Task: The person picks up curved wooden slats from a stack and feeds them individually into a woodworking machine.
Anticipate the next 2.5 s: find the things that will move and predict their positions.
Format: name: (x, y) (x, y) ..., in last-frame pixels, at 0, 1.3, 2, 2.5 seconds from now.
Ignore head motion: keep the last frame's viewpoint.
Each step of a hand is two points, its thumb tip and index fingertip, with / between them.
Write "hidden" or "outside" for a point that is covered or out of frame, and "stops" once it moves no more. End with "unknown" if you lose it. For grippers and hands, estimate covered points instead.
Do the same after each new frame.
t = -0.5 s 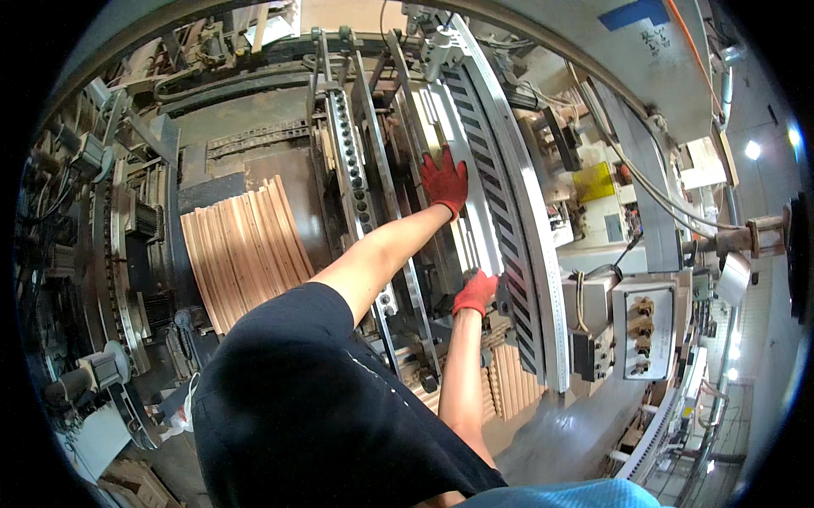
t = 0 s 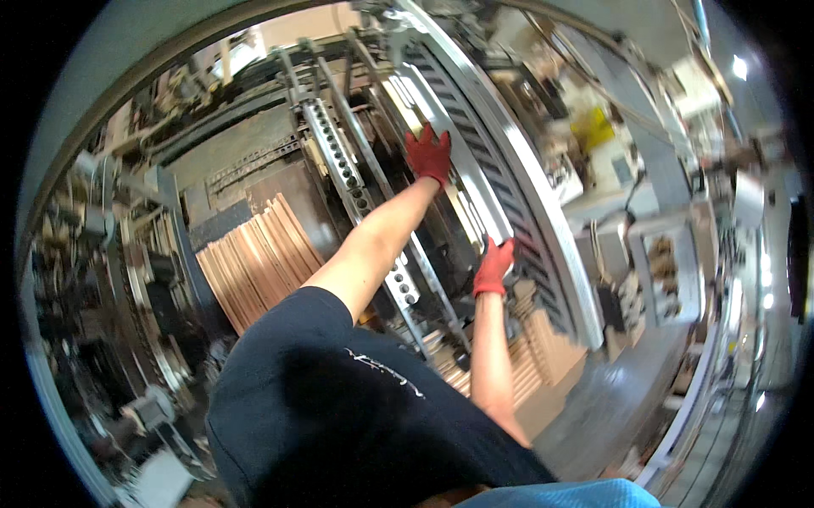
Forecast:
bundle of pale wooden slats: (452, 157) (439, 167) (434, 160) (435, 159)
left hand: (444, 134)/(420, 121) (409, 127)/(405, 132) (400, 123)/(398, 133) (395, 127)/(399, 134)
right hand: (488, 233)/(498, 230) (469, 251)/(481, 246) (437, 321)/(439, 317) (438, 320)/(439, 317)

